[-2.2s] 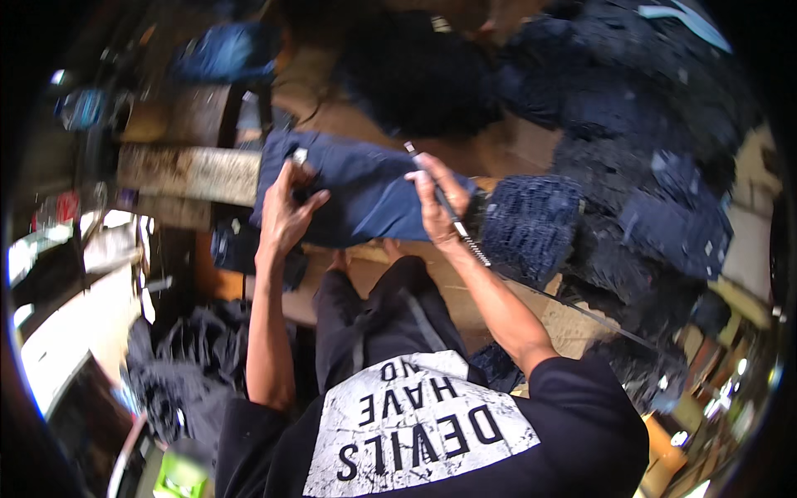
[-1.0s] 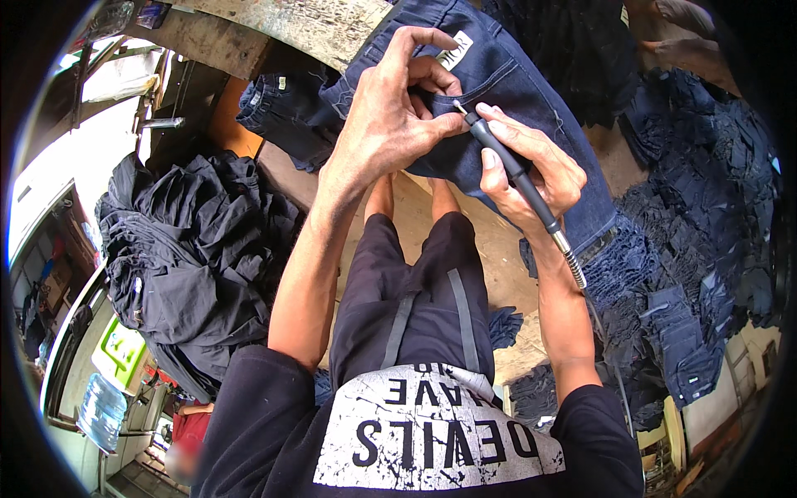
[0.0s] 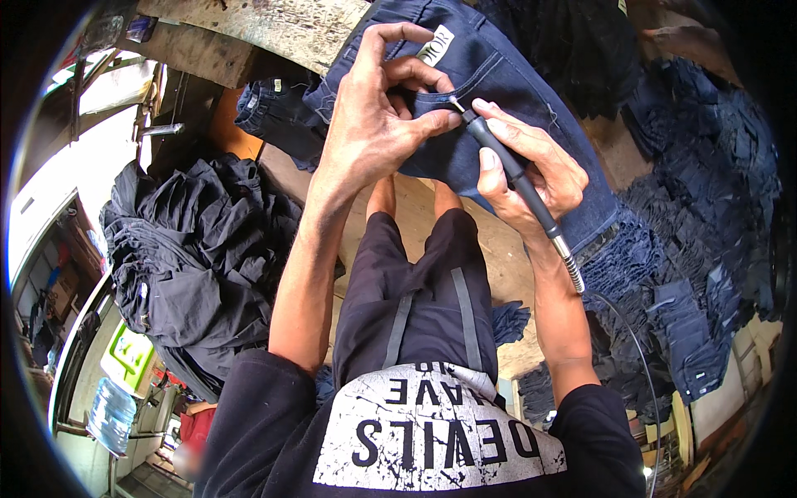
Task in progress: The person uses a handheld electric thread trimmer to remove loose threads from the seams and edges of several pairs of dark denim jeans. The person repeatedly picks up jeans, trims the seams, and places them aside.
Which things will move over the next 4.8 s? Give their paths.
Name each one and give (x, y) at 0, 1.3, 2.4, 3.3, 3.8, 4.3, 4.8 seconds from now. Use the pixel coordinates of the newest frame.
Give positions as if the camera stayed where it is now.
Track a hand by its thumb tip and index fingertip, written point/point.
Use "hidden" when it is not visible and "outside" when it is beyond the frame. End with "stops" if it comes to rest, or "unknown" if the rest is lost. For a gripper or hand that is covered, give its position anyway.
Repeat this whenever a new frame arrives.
black pen-shaped electric thread trimmer: (517, 176) (528, 173) (536, 162) (546, 161) (573, 206) (606, 227) (579, 244)
dark blue denim shorts: (486, 110) (492, 110) (489, 106) (487, 114) (422, 75) (419, 71) (434, 99)
left hand: (451, 122)/(424, 39) (446, 119)/(421, 37) (442, 131)/(425, 46) (449, 129)/(448, 54) outside (561, 107)/(548, 86) (570, 87)/(549, 68)
right hand: (488, 146)/(493, 119) (497, 140)/(507, 115) (509, 128)/(521, 106) (527, 119)/(535, 100) (537, 165)/(575, 141) (596, 182)/(598, 163) (554, 219)/(557, 206)

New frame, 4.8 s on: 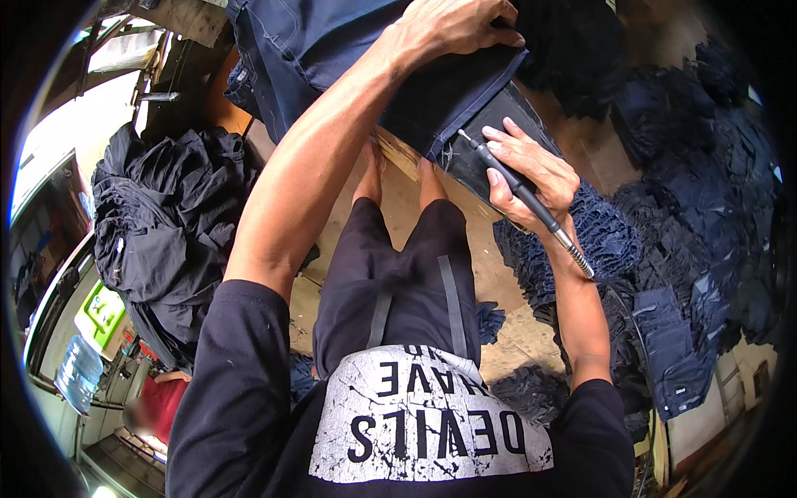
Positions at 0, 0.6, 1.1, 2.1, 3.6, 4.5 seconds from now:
black pen-shaped electric thread trimmer: (522, 193) (520, 188) (529, 181) (526, 184) (498, 216) (501, 214)
dark blue denim shorts: (380, 56) (379, 61) (377, 60) (374, 62) (401, 82) (401, 83)
left hand: (517, 43)/(496, 28) (517, 41)/(503, 28) (517, 42)/(503, 29) (517, 41)/(502, 28) (413, 164)/(399, 167) (414, 164)/(400, 161)
right hand: (493, 166)/(493, 149) (495, 162)/(493, 143) (505, 152)/(505, 130) (501, 158)/(501, 137) (484, 190)/(479, 169) (485, 188)/(480, 167)

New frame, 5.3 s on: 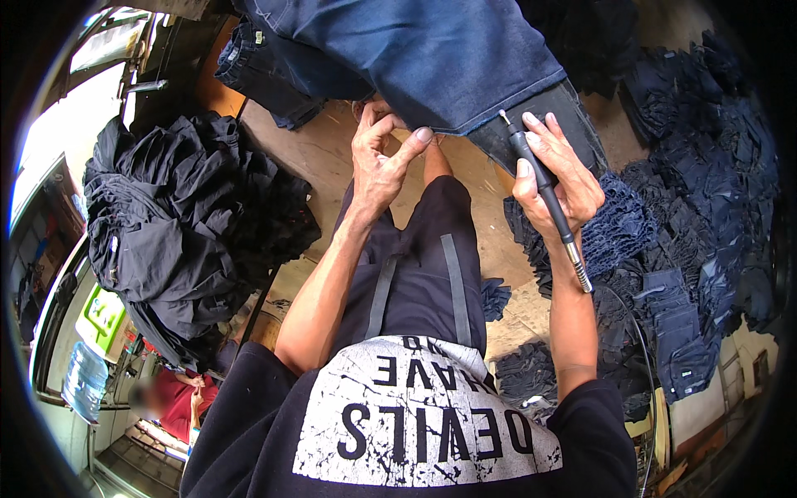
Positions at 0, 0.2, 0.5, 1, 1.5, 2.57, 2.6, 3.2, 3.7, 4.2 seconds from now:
black pen-shaped electric thread trimmer: (544, 188) (548, 185) (553, 184) (560, 177) (551, 185) (647, 219) (645, 215) (603, 112) (670, 225) (486, 106)
dark blue denim shorts: (417, 50) (419, 50) (417, 49) (416, 50) (419, 50) (383, 10) (383, 10) (406, 2) (555, 139) (424, 18)
left hand: (432, 136)/(415, 131) (432, 136)/(416, 130) (433, 136)/(419, 130) (433, 135)/(417, 131) (431, 135)/(417, 130) (318, 87)/(266, 64) (276, 69)/(221, 60) outside (521, 75)/(505, 61) outside
right hand: (525, 157)/(529, 135) (530, 155)/(534, 131) (536, 151)/(541, 129) (547, 144)/(553, 124) (536, 155)/(538, 131) (662, 171)/(643, 137) (670, 171)/(649, 139) (565, 60)/(579, 49) (678, 179)/(685, 177) (434, 87)/(445, 56)

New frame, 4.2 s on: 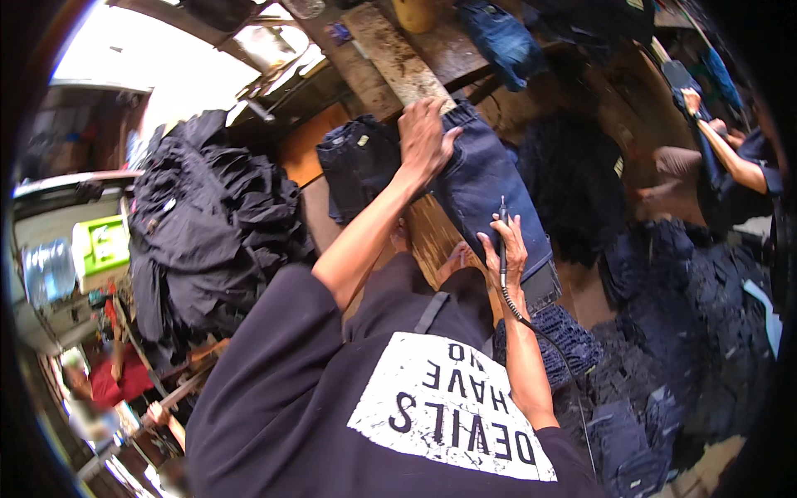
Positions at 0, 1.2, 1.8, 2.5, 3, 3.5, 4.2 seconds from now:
black pen-shaped electric thread trimmer: (503, 249) (482, 218) (483, 213) (486, 211) (489, 208) (491, 207) (494, 204)
left hand: (461, 133)/(443, 101) (450, 194)/(439, 156) (454, 195)/(438, 156) (458, 195)/(435, 157) (458, 191)/(433, 156) (458, 192)/(431, 157) (456, 194)/(443, 161)
right hand: (481, 234)/(493, 220) (466, 205)/(467, 191) (469, 200)/(470, 186) (473, 200)/(474, 184) (476, 200)/(475, 185) (478, 198)/(478, 183) (481, 195)/(481, 178)

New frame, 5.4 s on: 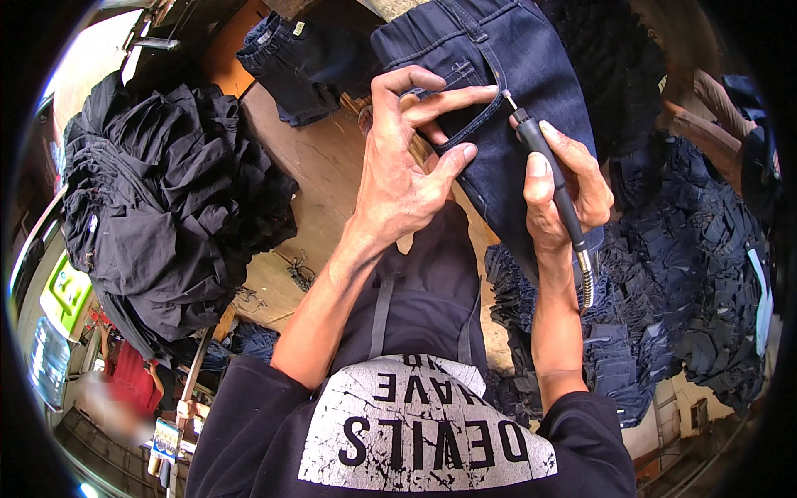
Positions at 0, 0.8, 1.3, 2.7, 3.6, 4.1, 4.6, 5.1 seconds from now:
black pen-shaped electric thread trimmer: (553, 178) (576, 208) (593, 249) (542, 289) (557, 286) (545, 288) (551, 285) (557, 283)
dark blue denim shorts: (513, 106) (515, 122) (497, 92) (489, 142) (480, 129) stops
left hand: (469, 148)/(434, 87) (477, 146)/(434, 74) (508, 171)/(394, 86) (506, 234)/(473, 173) (486, 223)/(474, 203) (486, 216)/(474, 209) (486, 214)/(474, 204) (487, 213)/(469, 214)
right hand: (531, 153)/(546, 127) (559, 182)/(570, 154) (594, 219)/(612, 195) (531, 263)/(536, 253) (546, 261)/(556, 248) (533, 262)/(539, 251) (543, 261)/(550, 247) (552, 257)/(558, 242)

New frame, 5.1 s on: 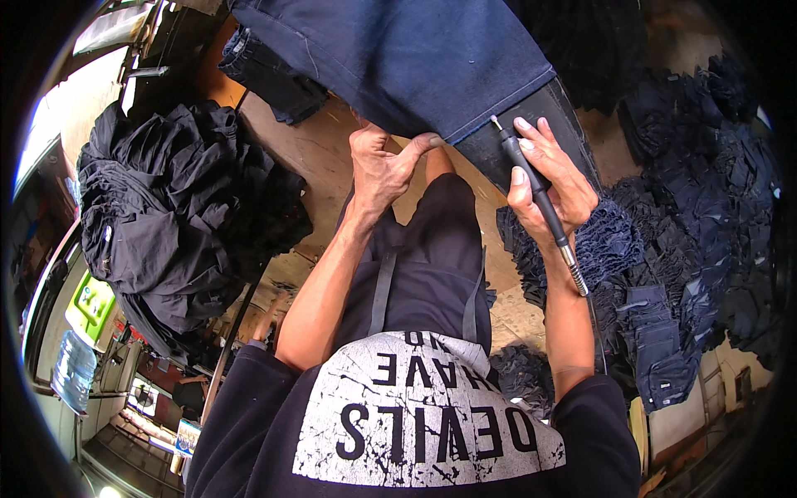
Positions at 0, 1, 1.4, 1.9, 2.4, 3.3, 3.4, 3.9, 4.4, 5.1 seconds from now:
black pen-shaped electric thread trimmer: (538, 194) (534, 200) (539, 195) (548, 189) (556, 183) (561, 179) (559, 181) (548, 192) (528, 198) (598, 187)
dark blue denim shorts: (405, 50) (406, 47) (405, 48) (406, 49) (404, 48) (405, 50) (407, 51) (413, 51) (415, 52) (386, 18)
left hand: (440, 134)/(422, 140) (420, 119)/(420, 132) (414, 119)/(419, 129) (411, 123)/(414, 135) (415, 122)/(418, 134) (413, 125)/(408, 143) (414, 124)/(411, 141) (418, 125)/(416, 136) (425, 121)/(429, 126) (418, 133)/(401, 104)
right hand: (524, 164)/(522, 140) (515, 174)/(512, 153) (522, 169)/(521, 147) (537, 162)/(533, 136) (542, 158)/(545, 131) (547, 150)/(553, 127) (544, 153)/(549, 129) (533, 165)/(530, 140) (512, 176)/(506, 155) (608, 152)/(599, 123)

